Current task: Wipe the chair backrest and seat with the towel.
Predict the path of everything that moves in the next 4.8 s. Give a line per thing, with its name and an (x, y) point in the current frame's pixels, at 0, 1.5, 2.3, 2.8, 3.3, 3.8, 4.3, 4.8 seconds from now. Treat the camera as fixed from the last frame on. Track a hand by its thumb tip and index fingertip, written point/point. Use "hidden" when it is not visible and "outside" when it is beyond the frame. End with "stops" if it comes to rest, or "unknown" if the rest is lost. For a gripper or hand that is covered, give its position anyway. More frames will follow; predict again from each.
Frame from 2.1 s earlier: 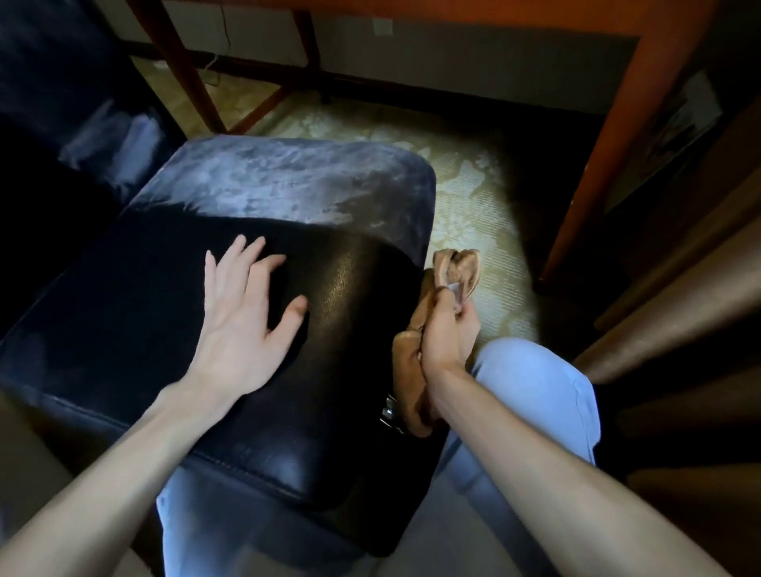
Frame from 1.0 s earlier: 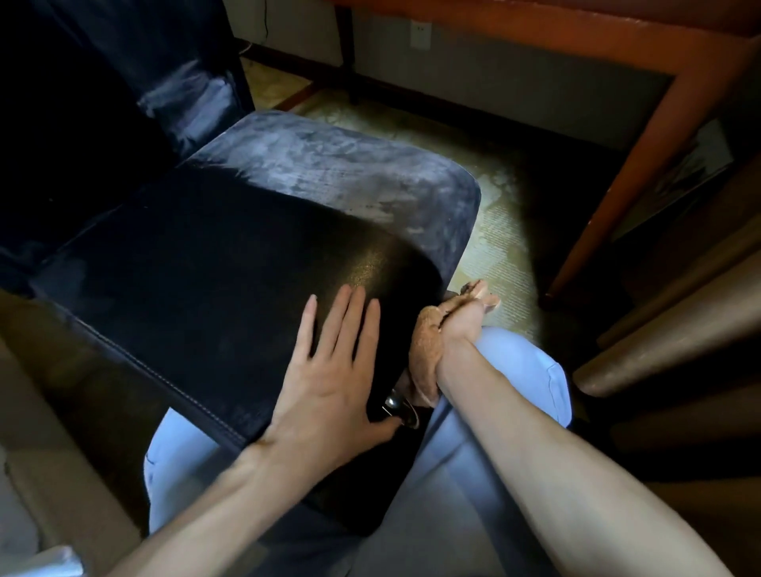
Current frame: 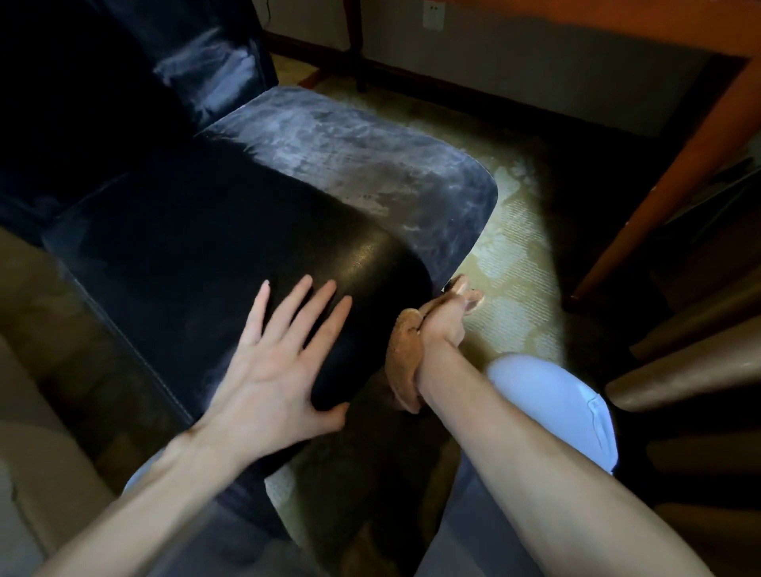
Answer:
brown towel: (419, 339) (425, 340) (428, 331) (484, 318) (392, 312) (454, 267) (377, 268) (413, 236)
black leather swivel chair: (268, 232) (246, 236) (254, 232) (261, 233) (257, 235) (257, 234) (262, 234) (256, 229)
left hand: (343, 415)/(341, 302) (228, 302)/(223, 274) (232, 296)/(235, 282) (259, 303)/(236, 277) (295, 291)/(269, 273) (314, 298)/(283, 269) (281, 310)/(259, 275) (259, 316)/(245, 281)
right hand: (462, 292)/(433, 304) (481, 283)/(462, 298) (486, 305)/(468, 302) (548, 275)/(506, 284) (392, 306)/(405, 316) (451, 236)/(471, 248) (377, 305)/(388, 282) (411, 281)/(423, 268)

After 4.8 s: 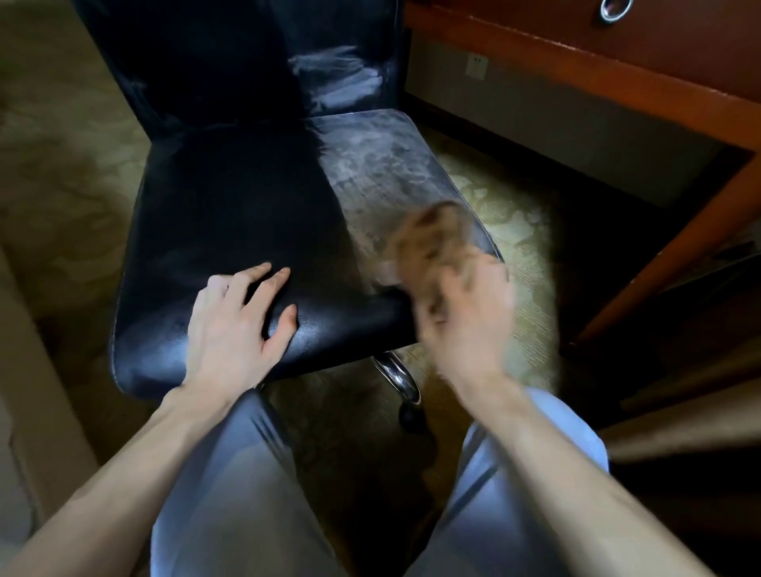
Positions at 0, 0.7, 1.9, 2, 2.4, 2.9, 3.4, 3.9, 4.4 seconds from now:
brown towel: (438, 256) (444, 277) (376, 313) (410, 328) (247, 345) (249, 382) (181, 366) (180, 404) (309, 353)
black leather swivel chair: (297, 226) (292, 226) (297, 231) (298, 234) (309, 224) (313, 213) (306, 210) (289, 217) (285, 222)
left hand: (285, 305)/(277, 271) (262, 301)/(259, 271) (232, 272)/(227, 249) (218, 269)/(216, 249) (187, 290)/(168, 285) (156, 304)/(125, 283) (183, 358)/(194, 377) (152, 360)/(202, 371) (139, 347)/(203, 362)
right hand: (429, 296)/(442, 287) (459, 308)/(452, 270) (373, 348)/(368, 320) (417, 352)/(408, 330) (238, 363)/(220, 334) (262, 428)/(243, 397) (169, 397)/(163, 393) (160, 442)/(167, 443) (292, 387)/(303, 391)

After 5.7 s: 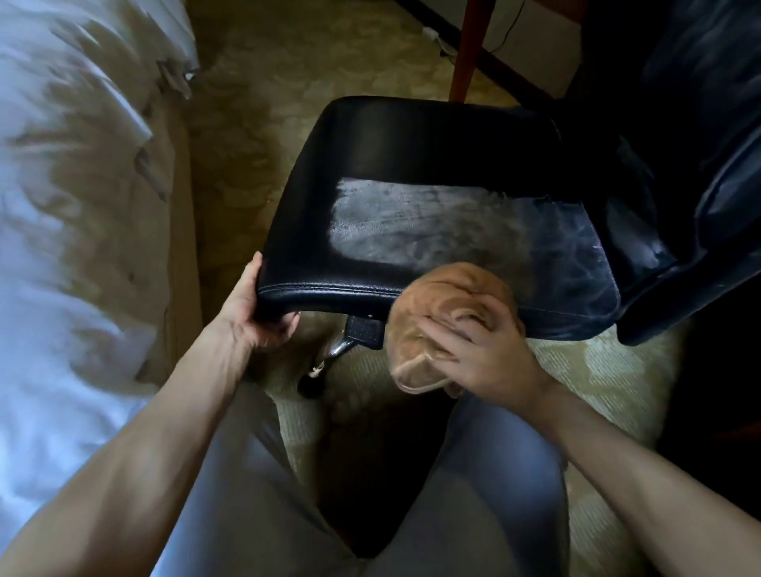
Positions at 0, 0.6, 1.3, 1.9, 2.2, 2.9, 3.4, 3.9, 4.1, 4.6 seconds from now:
brown towel: (449, 324) (415, 327) (384, 320) (472, 338) (462, 332) (559, 348) (487, 249) (376, 160) (368, 170) (355, 220)
black leather swivel chair: (458, 214) (459, 214) (462, 217) (459, 217) (451, 208) (456, 210) (450, 198) (434, 217) (421, 211) (432, 207)
left hand: (263, 249)/(287, 287) (333, 294)/(343, 309) (331, 289)/(361, 314) (340, 298)/(369, 321) (320, 276)/(350, 301) (312, 273)/(345, 298) (320, 278)/(339, 283) (276, 251)/(308, 268) (275, 252)/(308, 267) (277, 245)/(309, 261)
right hand: (431, 337)/(434, 348) (409, 346)/(407, 350) (370, 348)/(367, 341) (446, 360)/(445, 363) (448, 345)/(448, 356) (563, 349)/(550, 356) (493, 255)/(503, 198) (348, 136)/(345, 111) (308, 136)/(345, 106) (308, 225)/(321, 208)

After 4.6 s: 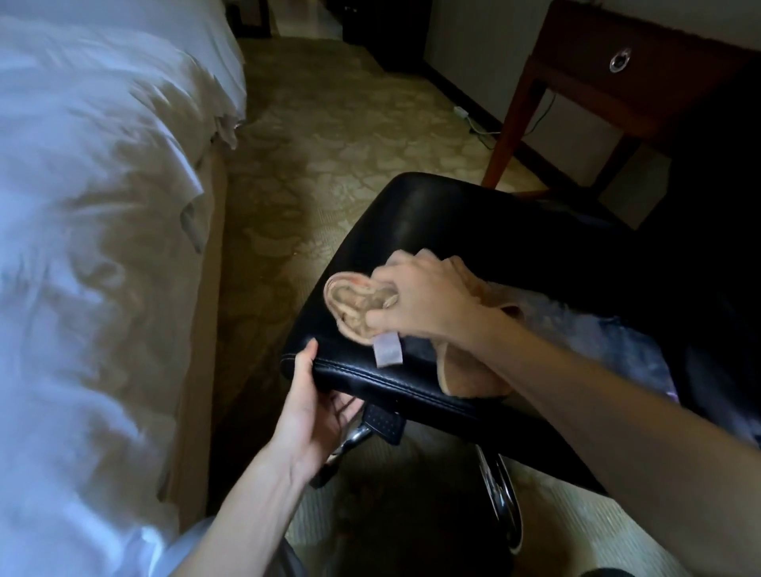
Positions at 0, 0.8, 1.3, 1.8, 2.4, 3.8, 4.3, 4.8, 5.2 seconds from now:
brown towel: (416, 321) (427, 249) (378, 323) (385, 296) (469, 233) (508, 261) (450, 419) (592, 203) (539, 271)
black leather swivel chair: (499, 315) (494, 319) (491, 319) (487, 318) (494, 321) (490, 320) (487, 314) (488, 319) (480, 318)
left hand: (325, 337)/(353, 352) (320, 335)/(343, 351) (305, 321)/(333, 338) (312, 324)/(338, 340) (312, 336)/(339, 350) (394, 366)/(406, 373) (388, 353)/(416, 372) (391, 354)/(403, 367) (385, 345)/(392, 355)
right hand: (366, 322)/(379, 303) (390, 234)/(406, 172) (359, 351)/(350, 310) (358, 313)/(359, 286) (438, 245)/(445, 164) (483, 275)/(512, 245) (451, 460)/(465, 434) (535, 221)/(584, 167) (505, 266)/(537, 246)

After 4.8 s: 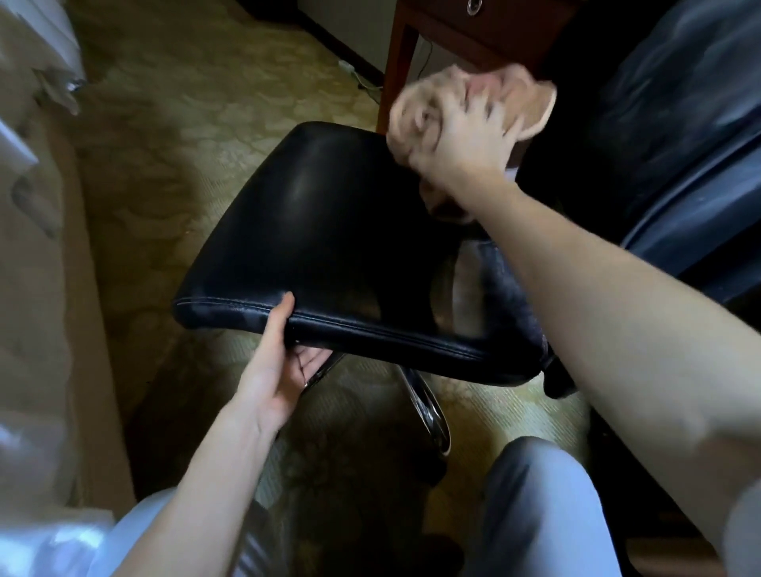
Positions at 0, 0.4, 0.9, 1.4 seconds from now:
brown towel: (458, 131) (427, 204) (411, 285) (445, 216)
black leather swivel chair: (386, 250) (380, 252) (371, 246) (372, 251)
left hand: (300, 298)/(317, 311) (293, 292)/(305, 304) (277, 279)/(283, 294) (285, 285)/(295, 300)
right hand: (413, 152)/(448, 98) (397, 202)/(424, 182) (384, 294)/(408, 263) (424, 198)/(463, 165)

